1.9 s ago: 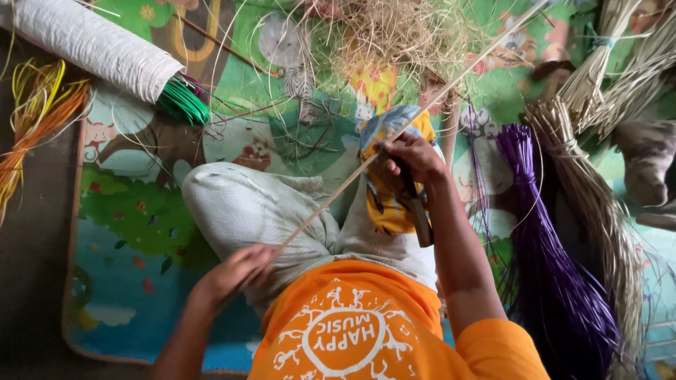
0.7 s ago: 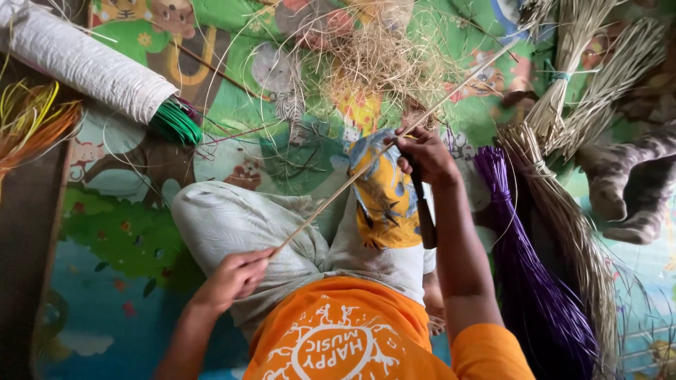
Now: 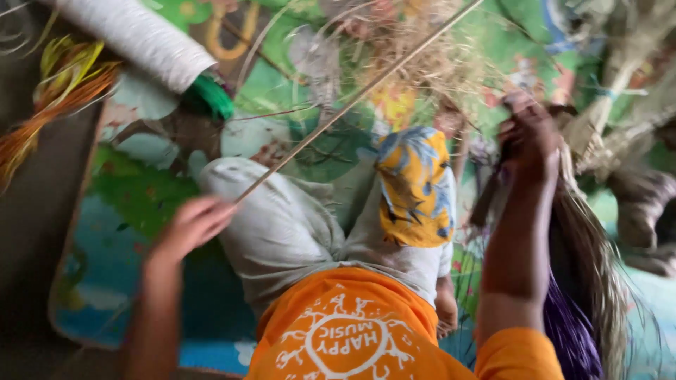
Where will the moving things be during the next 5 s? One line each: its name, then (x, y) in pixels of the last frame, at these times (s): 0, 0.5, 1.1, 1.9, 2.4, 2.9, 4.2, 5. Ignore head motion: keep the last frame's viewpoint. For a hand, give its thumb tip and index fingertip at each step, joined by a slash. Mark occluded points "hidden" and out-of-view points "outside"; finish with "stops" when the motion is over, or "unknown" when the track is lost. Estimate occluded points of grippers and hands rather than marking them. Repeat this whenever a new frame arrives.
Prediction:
long thin bamboo strip: (343, 111) (344, 157) (342, 154) (356, 140) (355, 144) (340, 140) (327, 187) (344, 149)
dark-handled knife: (491, 185) (385, 188) (378, 209) (405, 180) (436, 153) (370, 205) (511, 138) (388, 181)
left hand: (223, 212)/(230, 203) (325, 173)/(326, 184) (323, 172)/(328, 179) (274, 221)/(287, 224) (215, 258)/(233, 257) (317, 162)/(327, 152) (156, 297)/(175, 283) (289, 201)/(298, 206)
right hand: (506, 106)/(512, 105) (373, 125)/(377, 124) (347, 159)/(345, 141) (392, 110)/(395, 107) (429, 88)/(436, 89) (339, 150)/(339, 133) (524, 58)/(523, 62) (374, 118)/(379, 124)

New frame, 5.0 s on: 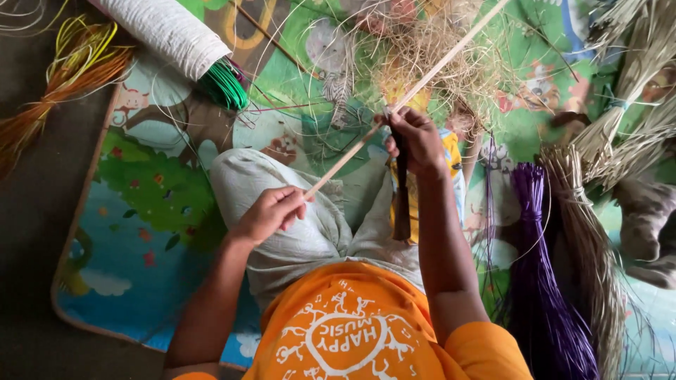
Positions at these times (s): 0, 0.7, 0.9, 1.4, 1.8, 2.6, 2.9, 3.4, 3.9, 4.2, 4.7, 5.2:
long thin bamboo strip: (359, 146) (368, 161) (377, 161) (396, 162) (395, 172) (385, 153) (394, 153) (400, 169) (359, 143) (375, 147) (335, 150) (345, 156)
dark-handled knife: (401, 179) (397, 222) (423, 208) (467, 179) (504, 159) (408, 223) (437, 198) (498, 166) (511, 180) (443, 157) (367, 212) (416, 171)
left hand: (301, 195)/(310, 200) (325, 208)/(323, 207) (312, 225)/(312, 223) (268, 266)/(265, 264) (221, 292)/(217, 296) (333, 195)/(338, 198) (313, 217)/(318, 224) (276, 262)/(284, 269) (251, 248)/(261, 256) (262, 244)/(274, 248) (316, 175)/(313, 174) (299, 209)/(301, 204)
right hand: (391, 115)/(396, 122) (361, 176)/(364, 157) (394, 149)/(397, 137) (455, 120)/(456, 105) (514, 95)/(518, 82) (366, 179)/(365, 159) (414, 144)/(414, 125) (504, 97)/(498, 87) (538, 82)/(529, 73) (432, 91)/(433, 85) (327, 164)/(328, 152) (395, 103)/(398, 98)

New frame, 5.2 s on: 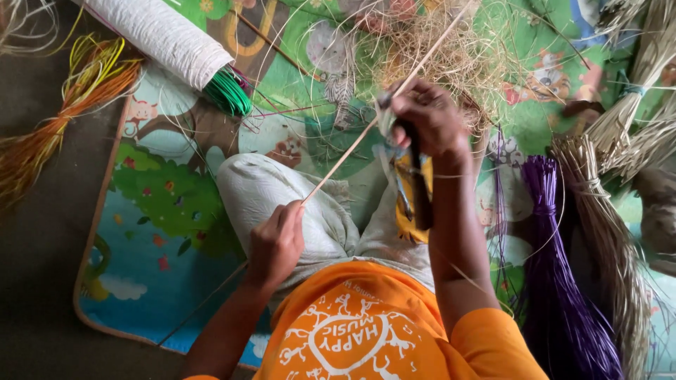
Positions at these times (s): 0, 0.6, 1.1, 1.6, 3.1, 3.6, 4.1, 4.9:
long thin bamboo strip: (343, 157) (350, 166) (353, 126) (360, 134) (346, 130) (356, 147) (359, 155) (337, 168)
dark-handled knife: (416, 169) (495, 113) (440, 160) (426, 155) (522, 162) (398, 203) (445, 157) (446, 171)
left hand: (300, 211)/(302, 206) (268, 249)/(269, 238) (279, 203)/(290, 214) (282, 211)/(288, 223) (266, 210)/(276, 218) (324, 180)/(330, 185) (295, 215)/(304, 222) (283, 215)/(291, 216)
right hand: (391, 101)/(394, 97) (513, 8)/(509, 17) (430, 85)/(421, 74) (419, 96)/(416, 85) (543, 63)/(542, 64) (362, 146)/(358, 137) (435, 88)/(436, 86) (443, 95)/(439, 90)

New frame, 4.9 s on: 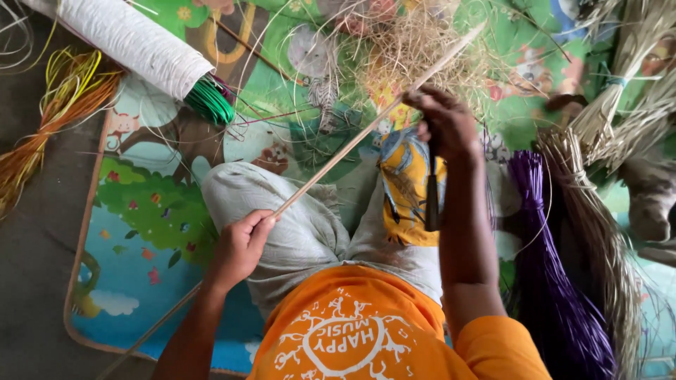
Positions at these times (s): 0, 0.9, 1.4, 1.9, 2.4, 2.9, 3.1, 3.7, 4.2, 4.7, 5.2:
long thin bamboo strip: (322, 171) (325, 179) (315, 182) (328, 176) (338, 172) (345, 180) (346, 181) (333, 163) (338, 174) (341, 179) (332, 195)
dark-handled knife: (432, 169) (430, 166) (414, 177) (455, 154) (394, 203) (442, 164) (458, 151) (386, 206) (417, 176) (479, 137) (530, 134)
left hand: (270, 221)/(279, 221) (272, 227)/(272, 239) (304, 192)/(300, 202) (282, 213)/(281, 225) (324, 189)/(328, 195) (285, 242)/(293, 250) (257, 264)/(270, 266) (322, 175)/(328, 175) (304, 207)/(313, 207) (236, 271)/(249, 266) (166, 297)/(184, 296)
right hand: (426, 92)/(422, 87) (420, 97)/(419, 96) (405, 103)/(404, 109) (453, 82)/(459, 87) (365, 148)/(362, 139) (434, 91)/(431, 92) (459, 77)/(460, 83) (359, 139)/(361, 136) (401, 104)/(402, 101) (485, 59)/(482, 60) (561, 56)/(578, 53)

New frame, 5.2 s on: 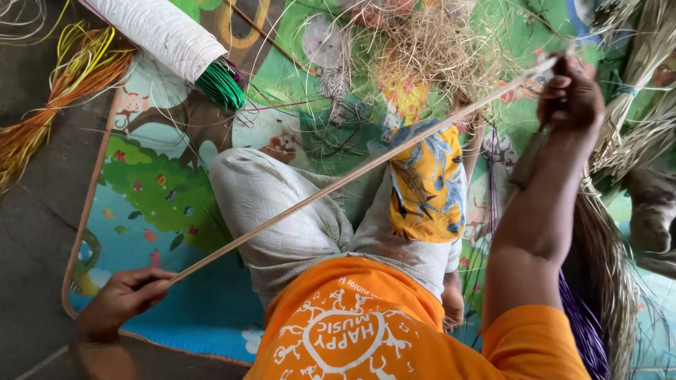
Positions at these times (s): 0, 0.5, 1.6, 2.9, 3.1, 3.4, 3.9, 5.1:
long thin bamboo strip: (338, 185) (355, 152) (361, 154) (337, 167) (340, 172) (342, 159) (335, 174) (342, 165)
dark-handled knife: (537, 137) (476, 170) (424, 195) (418, 174) (478, 144) (412, 190) stops
left hand: (165, 277)/(183, 277) (201, 257)/(216, 260) (316, 189)/(315, 195) (322, 179)/(320, 193) (279, 215)/(279, 229) (313, 185)/(315, 187) (316, 194)/(320, 193) (317, 185)/(318, 188)
right hand: (573, 61)/(590, 60) (499, 87)/(488, 60) (405, 128)/(411, 118) (411, 103)/(412, 103) (487, 65)/(488, 64) (390, 120)/(394, 122) (390, 127)/(391, 131) (399, 121)/(398, 122)

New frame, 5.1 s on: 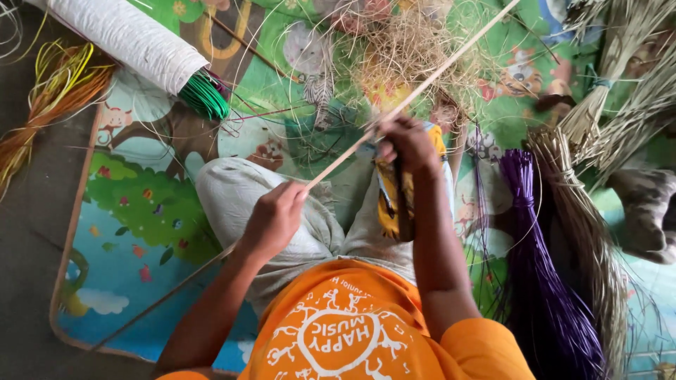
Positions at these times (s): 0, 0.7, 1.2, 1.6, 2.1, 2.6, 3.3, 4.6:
long thin bamboo strip: (327, 171) (321, 183) (313, 182) (334, 179) (357, 166) (365, 177) (354, 136) (343, 173)
dark-handled knife: (401, 190) (501, 140) (465, 168) (426, 177) (390, 219) (470, 176) (390, 193) (448, 165)
left hand: (303, 193)/(305, 195) (205, 266)/(211, 256) (221, 249)/(227, 246) (285, 213)/(291, 223) (320, 200)/(318, 208) (289, 235)/(289, 244) (311, 171)/(312, 185) (272, 234)/(279, 227)
right hand: (382, 125)/(381, 126) (516, 65)/(516, 57) (476, 94)/(477, 89) (416, 104)/(416, 103) (352, 178)/(351, 166) (459, 102)/(464, 92) (369, 132)/(369, 118) (446, 86)/(441, 86)

